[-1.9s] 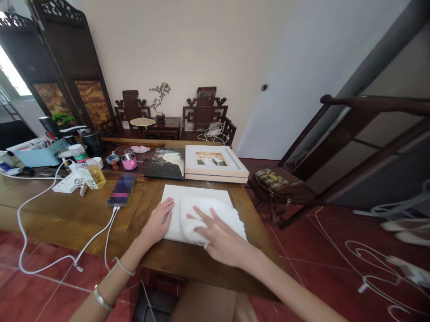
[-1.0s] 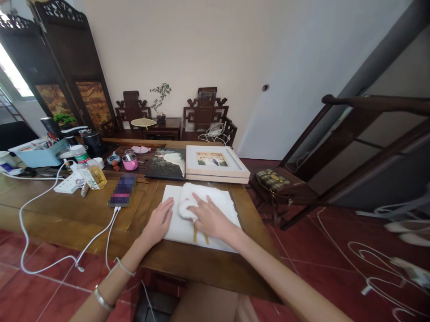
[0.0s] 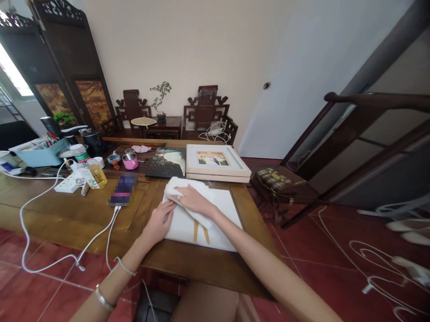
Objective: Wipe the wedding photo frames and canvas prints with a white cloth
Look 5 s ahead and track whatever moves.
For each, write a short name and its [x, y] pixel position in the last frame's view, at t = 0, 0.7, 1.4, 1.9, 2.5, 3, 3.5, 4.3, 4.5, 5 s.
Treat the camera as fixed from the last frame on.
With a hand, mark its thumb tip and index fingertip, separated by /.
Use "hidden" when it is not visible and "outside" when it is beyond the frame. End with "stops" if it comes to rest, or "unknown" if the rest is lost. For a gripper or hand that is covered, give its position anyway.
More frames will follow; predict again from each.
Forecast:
white cloth: [189, 196] [238, 226] [228, 200] [237, 225] [217, 238] [206, 196] [209, 234] [206, 234] [206, 219] [194, 224]
left hand: [173, 211]/[181, 205] [173, 212]/[180, 204] [173, 212]/[179, 204] [173, 212]/[179, 204] [173, 212]/[179, 204] [173, 212]/[179, 204] [173, 212]/[180, 204] [172, 213]/[180, 203] [173, 212]/[179, 203] [166, 203]/[168, 190]
right hand: [175, 195]/[171, 199] [243, 248]/[227, 242] [227, 211]/[215, 208] [235, 236]/[221, 232] [226, 271]/[205, 264] [200, 207]/[189, 205] [215, 265]/[195, 258] [205, 266]/[188, 259] [209, 246]/[192, 237] [182, 248]/[171, 239]

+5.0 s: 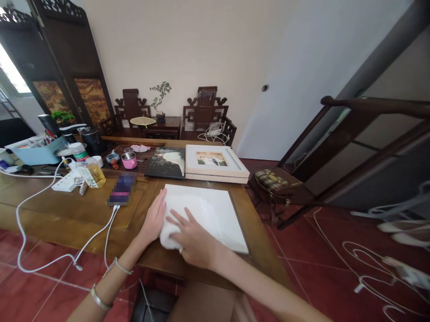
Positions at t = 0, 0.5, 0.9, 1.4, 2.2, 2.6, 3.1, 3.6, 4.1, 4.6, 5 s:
white cloth: [193, 224] [200, 200] [194, 192] [237, 239] [236, 190] [225, 203] [230, 221] [223, 236] [211, 193] [212, 246] [207, 196]
left hand: [165, 203]/[167, 190] [173, 212]/[177, 203] [172, 213]/[177, 203] unknown
right hand: [181, 248]/[170, 239] [189, 206]/[182, 204] [182, 190]/[179, 193] [250, 269]/[232, 266] [249, 213]/[224, 209] [232, 226]/[211, 218] [249, 251]/[222, 244] [231, 267]/[202, 255] [209, 208]/[194, 198] [225, 283]/[199, 278] [204, 210]/[188, 202]

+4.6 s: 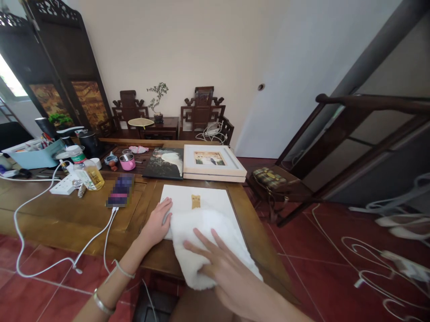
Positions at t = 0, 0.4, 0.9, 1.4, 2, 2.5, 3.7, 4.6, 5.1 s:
white cloth: [210, 245] [205, 195] [206, 245] [197, 196] [199, 199] [203, 192] [235, 227] [234, 225] [229, 204]
right hand: [224, 281]/[198, 278] [202, 209]/[187, 201] [211, 279]/[190, 274] [190, 211]/[178, 201] [205, 223]/[188, 215] [192, 196]/[180, 195] [252, 259]/[231, 256] [245, 253]/[225, 249] [232, 225]/[216, 220]

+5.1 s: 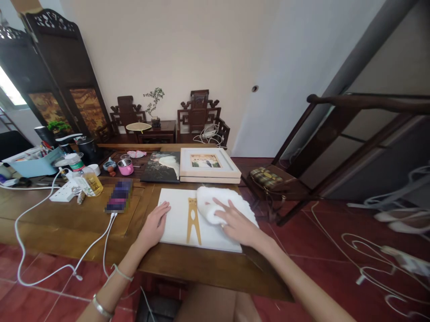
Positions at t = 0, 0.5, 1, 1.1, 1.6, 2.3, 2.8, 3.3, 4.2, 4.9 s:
white cloth: [224, 206] [237, 249] [231, 216] [233, 226] [230, 207] [229, 207] [234, 225] [240, 250] [236, 246] [236, 243]
right hand: [227, 227]/[213, 222] [257, 291]/[235, 287] [230, 233]/[218, 230] [238, 253]/[224, 251] [228, 224]/[218, 222] [230, 229]/[219, 226] [241, 252]/[227, 250] [253, 287]/[235, 284] [252, 284]/[231, 281] [248, 274]/[227, 271]

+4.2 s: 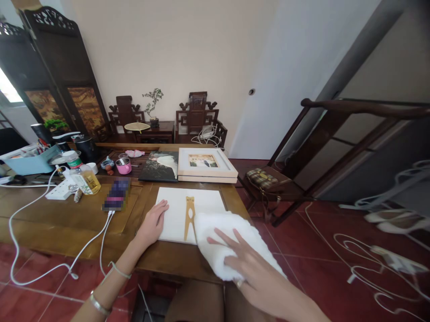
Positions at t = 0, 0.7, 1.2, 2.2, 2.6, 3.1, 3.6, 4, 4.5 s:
white cloth: [232, 243] [233, 240] [210, 197] [198, 214] [198, 201] [202, 240] [186, 215] [196, 203] [193, 194]
left hand: [164, 214]/[171, 208] [164, 214]/[171, 208] [164, 214]/[171, 208] [164, 214]/[172, 208] [164, 214]/[172, 208] [163, 214]/[171, 207] [158, 204]/[161, 194] [167, 213]/[171, 204] [166, 214]/[172, 205]
right hand: [248, 279]/[228, 277] [244, 270]/[224, 268] [202, 206]/[193, 206] [187, 240]/[176, 232] [192, 218]/[182, 213] [191, 273]/[181, 263] [173, 237]/[165, 231] [192, 217]/[184, 217] [185, 195]/[180, 196]

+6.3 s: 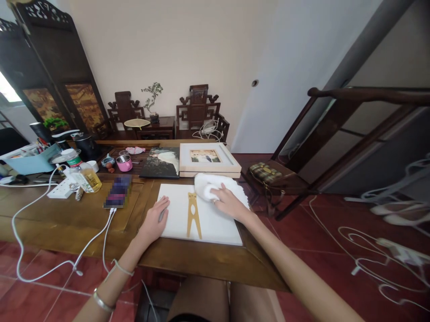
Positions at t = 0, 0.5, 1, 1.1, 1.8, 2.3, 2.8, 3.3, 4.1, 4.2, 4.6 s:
white cloth: [219, 190] [232, 238] [214, 205] [215, 218] [201, 201] [203, 200] [201, 231] [197, 197] [178, 191] [177, 190] [222, 196]
right hand: [217, 201]/[208, 202] [250, 269]/[227, 265] [206, 222]/[195, 218] [209, 242]/[195, 236] [190, 218]/[181, 210] [194, 215]/[186, 213] [191, 262]/[180, 252] [183, 208]/[176, 203] [163, 195]/[162, 192] [162, 195]/[162, 191] [216, 207]/[208, 207]

